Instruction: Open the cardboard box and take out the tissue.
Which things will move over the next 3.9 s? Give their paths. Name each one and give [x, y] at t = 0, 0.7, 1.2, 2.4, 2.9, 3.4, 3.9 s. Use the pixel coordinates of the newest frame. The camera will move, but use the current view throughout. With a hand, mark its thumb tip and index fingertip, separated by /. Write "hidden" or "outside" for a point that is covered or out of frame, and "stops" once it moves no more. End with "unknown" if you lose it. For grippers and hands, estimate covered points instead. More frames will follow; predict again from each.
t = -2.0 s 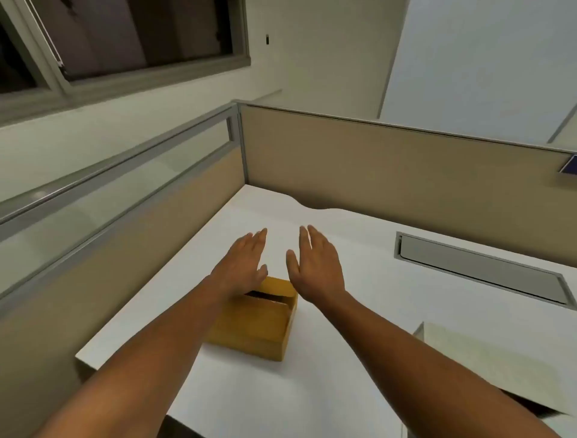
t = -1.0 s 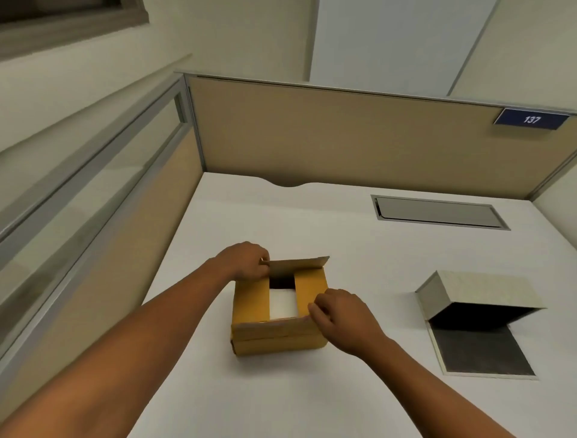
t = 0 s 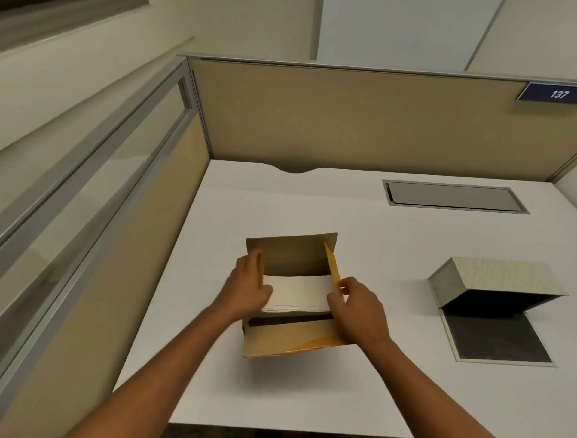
stack of white tissues: [297, 294] [297, 294] [294, 297] [292, 308] [294, 311] [298, 299] [324, 282]
left hand: [269, 285]/[258, 249] [304, 273]/[302, 265] [312, 291]/[290, 286] [303, 307]/[293, 294] [303, 312]/[297, 300] [303, 308]/[303, 286] [320, 294]/[322, 268]
right hand: [331, 289]/[340, 282] [367, 300]/[360, 300] [368, 299]/[361, 301] [370, 301]/[363, 302] [372, 301]/[364, 302] [374, 296]/[367, 298] [406, 271]/[398, 268]

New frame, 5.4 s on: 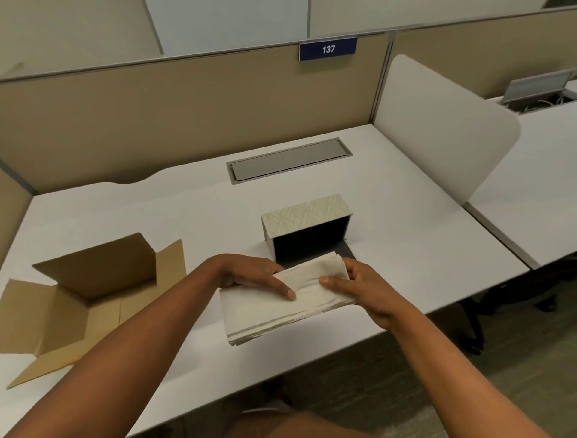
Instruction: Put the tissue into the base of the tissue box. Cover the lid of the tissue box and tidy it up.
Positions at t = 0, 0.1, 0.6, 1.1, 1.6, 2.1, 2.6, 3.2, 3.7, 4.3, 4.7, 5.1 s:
stack of white tissues: [287, 300] [291, 293] [311, 251] [319, 248] [320, 242] [318, 240] [318, 240] [318, 241] [318, 241] [320, 243] [326, 235] [347, 215]
left hand: [294, 299]/[292, 295] [295, 291]/[294, 289] [278, 252]/[284, 255] [286, 253]/[291, 260] [282, 250]/[288, 253] [284, 249]/[277, 256] [281, 245]/[272, 255] [273, 220]/[259, 209] [277, 231]/[265, 215] [330, 262]/[332, 239] [334, 260]/[336, 241] [287, 227]/[259, 214]
right hand: [320, 279]/[320, 266] [324, 274]/[324, 264] [339, 245]/[337, 243] [341, 243]/[339, 245] [340, 227]/[339, 236] [340, 232]/[341, 236] [343, 222]/[347, 232] [344, 204]/[341, 203] [347, 212]/[347, 210] [348, 214]/[349, 211] [352, 217]/[351, 214] [354, 222]/[355, 219]

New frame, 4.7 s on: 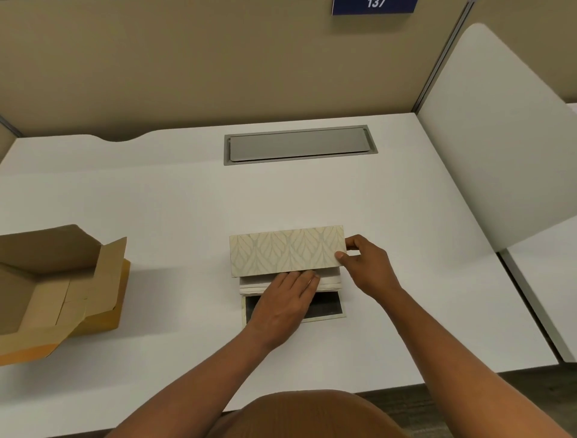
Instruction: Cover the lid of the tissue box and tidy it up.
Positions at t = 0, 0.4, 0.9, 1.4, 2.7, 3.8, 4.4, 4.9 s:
stack of white tissues: [288, 283] [294, 302] [294, 302] [294, 302] [300, 323] [297, 298] [293, 302] [291, 305]
patterned tissue box with hinged lid: [288, 256] [288, 265] [293, 276] [294, 283] [291, 272] [288, 246] stops
left hand: [305, 298]/[312, 277] [249, 253]/[223, 226] [256, 292]/[246, 268] [257, 315]/[248, 290] [296, 331]/[315, 298] [303, 324]/[314, 279] [303, 315]/[284, 265] [251, 299]/[250, 309]
right hand: [339, 252]/[342, 246] [340, 260]/[343, 254] [342, 283]/[348, 277] [345, 302]/[350, 295] [343, 276]/[347, 268] [331, 278]/[341, 292] [325, 294]/[341, 307] [326, 287]/[333, 302]

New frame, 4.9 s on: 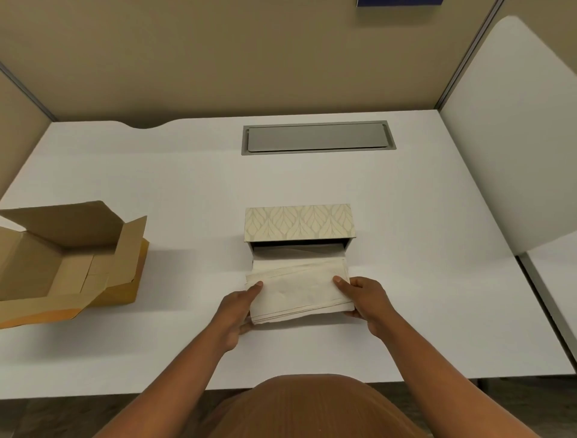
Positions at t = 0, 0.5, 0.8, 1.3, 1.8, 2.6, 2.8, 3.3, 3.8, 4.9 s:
stack of white tissues: [299, 289] [299, 274] [301, 264] stops
patterned tissue box with hinged lid: [299, 232] [299, 232] [299, 232] [299, 232] [299, 232] [299, 232] [299, 232] [299, 232] [299, 232] [302, 263]
left hand: [261, 283]/[259, 293] [263, 274]/[266, 280] [262, 268]/[260, 267] [248, 265]/[249, 270] [263, 264]/[249, 263] [281, 279]/[250, 257] [274, 275]/[263, 261] [278, 276]/[265, 257] [244, 231]/[229, 221] [267, 292]/[257, 256]
right hand: [335, 277]/[341, 292] [338, 259]/[336, 273] [341, 254]/[340, 266] [348, 256]/[342, 259] [341, 255]/[337, 274] [343, 221]/[351, 229] [350, 234]/[342, 252] [343, 249]/[345, 256] [358, 222]/[358, 236] [353, 281]/[355, 265]

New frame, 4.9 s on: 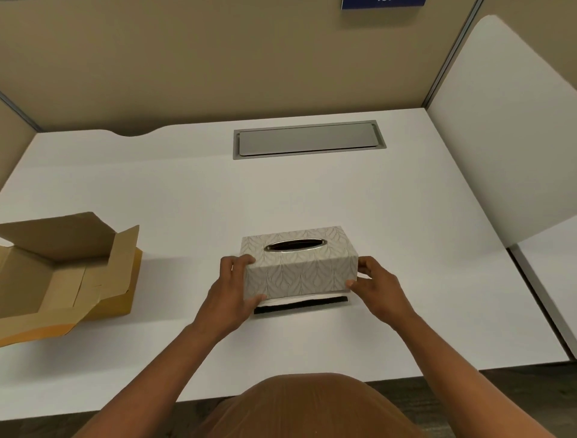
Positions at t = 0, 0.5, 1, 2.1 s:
patterned tissue box with hinged lid: [298, 266] [299, 273] [299, 277] [298, 279]
left hand: [265, 297]/[253, 261] [267, 325]/[257, 290] [272, 321]/[255, 295] [263, 293]/[260, 299]
right hand: [350, 281]/[352, 265] [350, 300]/[353, 282] [364, 289]/[350, 284] [342, 289]/[341, 290]

